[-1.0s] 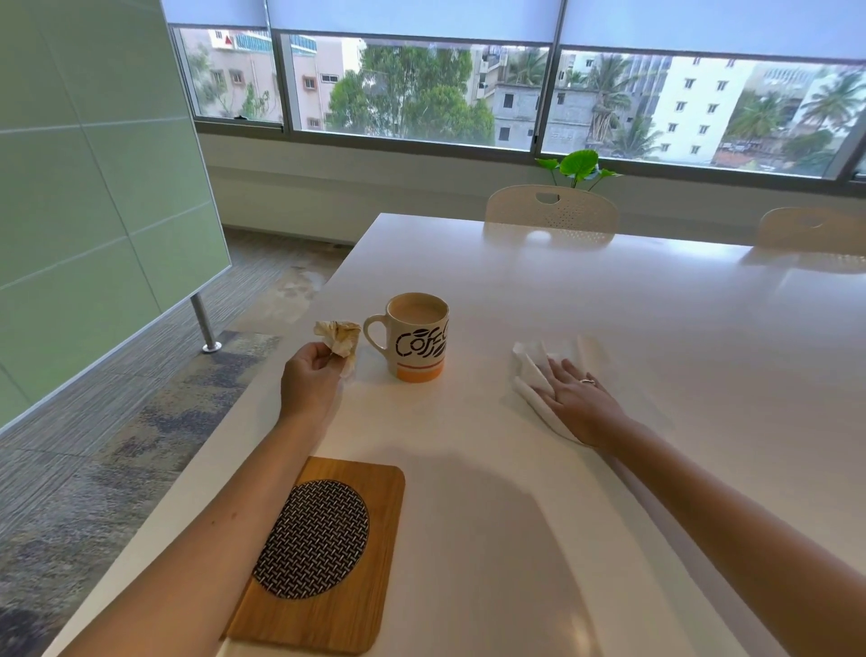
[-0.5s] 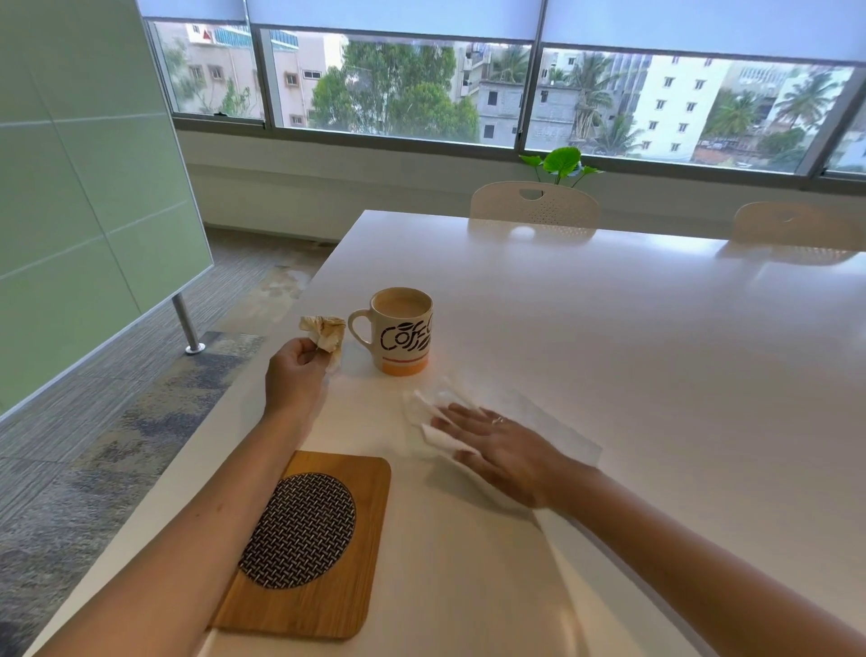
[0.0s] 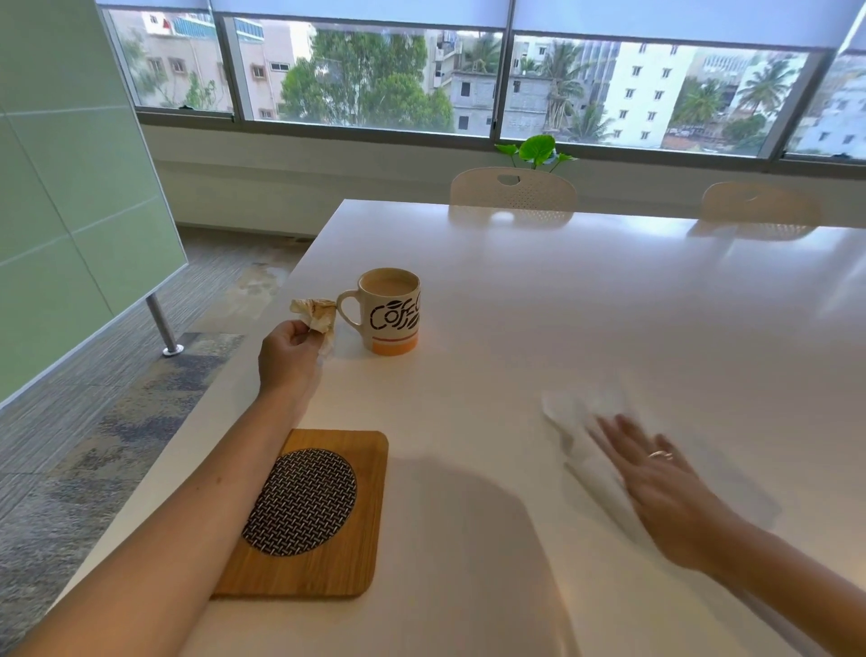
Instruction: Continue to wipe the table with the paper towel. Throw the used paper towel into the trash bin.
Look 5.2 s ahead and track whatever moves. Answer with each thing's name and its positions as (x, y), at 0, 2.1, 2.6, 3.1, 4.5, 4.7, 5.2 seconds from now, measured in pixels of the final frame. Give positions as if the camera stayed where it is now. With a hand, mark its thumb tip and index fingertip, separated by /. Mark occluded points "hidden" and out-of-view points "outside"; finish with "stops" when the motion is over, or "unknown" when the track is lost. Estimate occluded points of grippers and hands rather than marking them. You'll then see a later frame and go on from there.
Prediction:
white paper towel: (616, 454) hidden hidden (579, 380) (523, 351) (543, 347) (514, 358)
crumpled brown-stained tissue: (314, 316) (535, 382) (582, 408) (603, 403) hidden hidden hidden
left hand: (327, 320)/(325, 324) (526, 406)/(544, 414) (560, 423)/(557, 422) (490, 430)/(503, 400) (530, 355)/(531, 343) (558, 386)/(560, 346) (520, 357)/(511, 374)

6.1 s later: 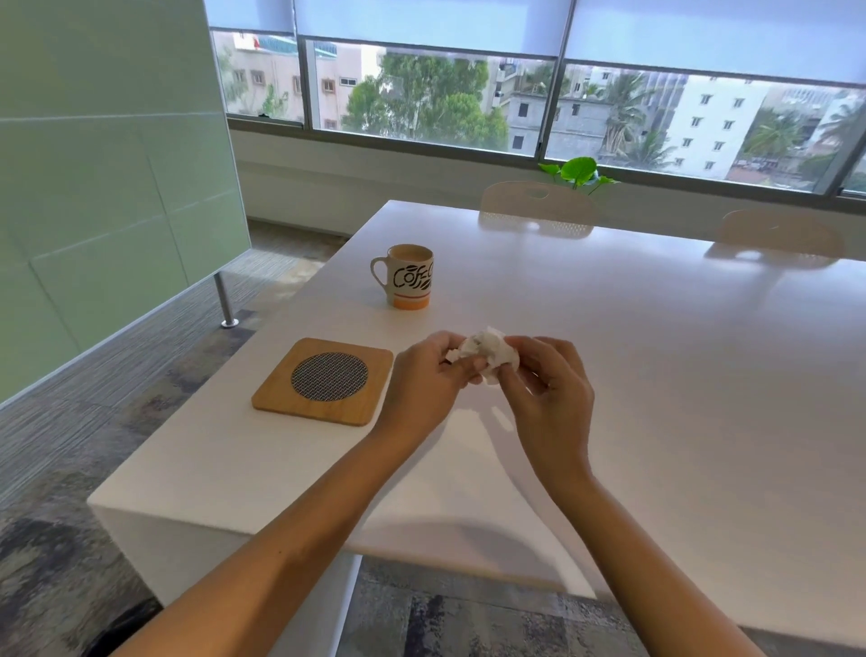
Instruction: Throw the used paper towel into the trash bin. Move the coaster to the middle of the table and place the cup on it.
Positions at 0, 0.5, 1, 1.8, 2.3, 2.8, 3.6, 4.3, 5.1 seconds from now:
white paper towel: (484, 351) (359, 360) (72, 468) (78, 627) outside outside hidden hidden hidden
wooden coaster with mesh centre: (327, 378) (327, 378) (327, 378) (327, 378) (327, 378) (327, 378) (342, 379) (494, 349) (506, 375)
left hand: (484, 354)/(478, 348) (331, 389)/(312, 398) outside outside outside outside (290, 369)/(288, 356) (439, 350)/(446, 339) (427, 315)/(427, 307)
right hand: (500, 359)/(505, 344) (320, 398)/(352, 372) outside (25, 602)/(62, 577) (6, 541)/(1, 541) (93, 419)/(87, 405) (349, 393)/(383, 376) (532, 383)/(546, 357) (516, 351)/(551, 323)

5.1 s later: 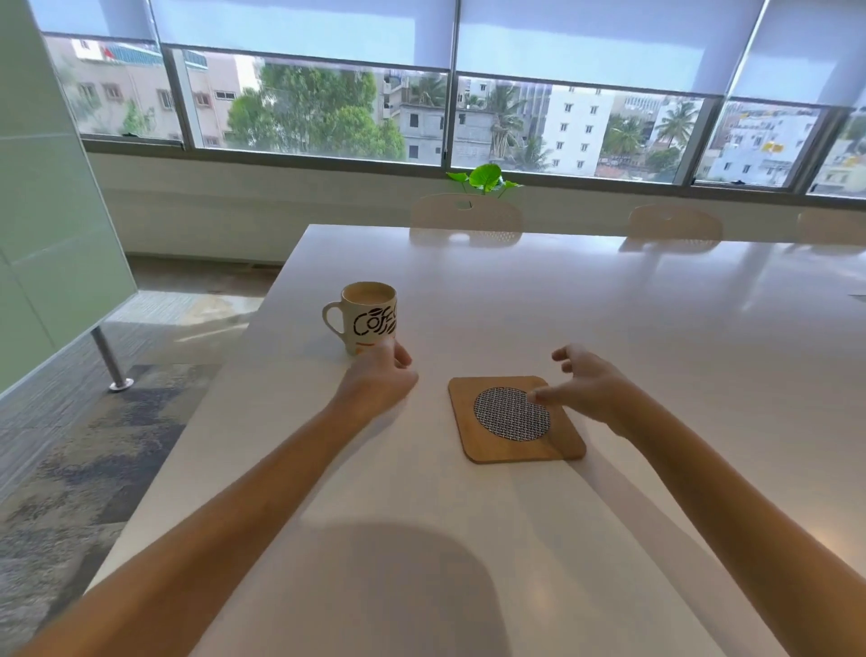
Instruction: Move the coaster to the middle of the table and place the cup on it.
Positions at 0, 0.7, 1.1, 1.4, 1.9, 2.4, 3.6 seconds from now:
cream and orange coffee mug: (369, 317) (370, 318) (370, 317) (376, 311) (445, 300) (513, 360) (517, 380)
left hand: (410, 371)/(407, 360) (338, 291)/(340, 313) (337, 294)/(338, 319) (342, 285)/(343, 310) (406, 266)/(407, 295) (475, 326)/(475, 355) (448, 370)/(456, 384)
right hand: (523, 398)/(548, 356) (368, 333)/(392, 289) (356, 329)/(375, 295) (360, 321)/(380, 287) (429, 311)/(448, 271) (496, 372)/(518, 326) (538, 432)/(529, 379)

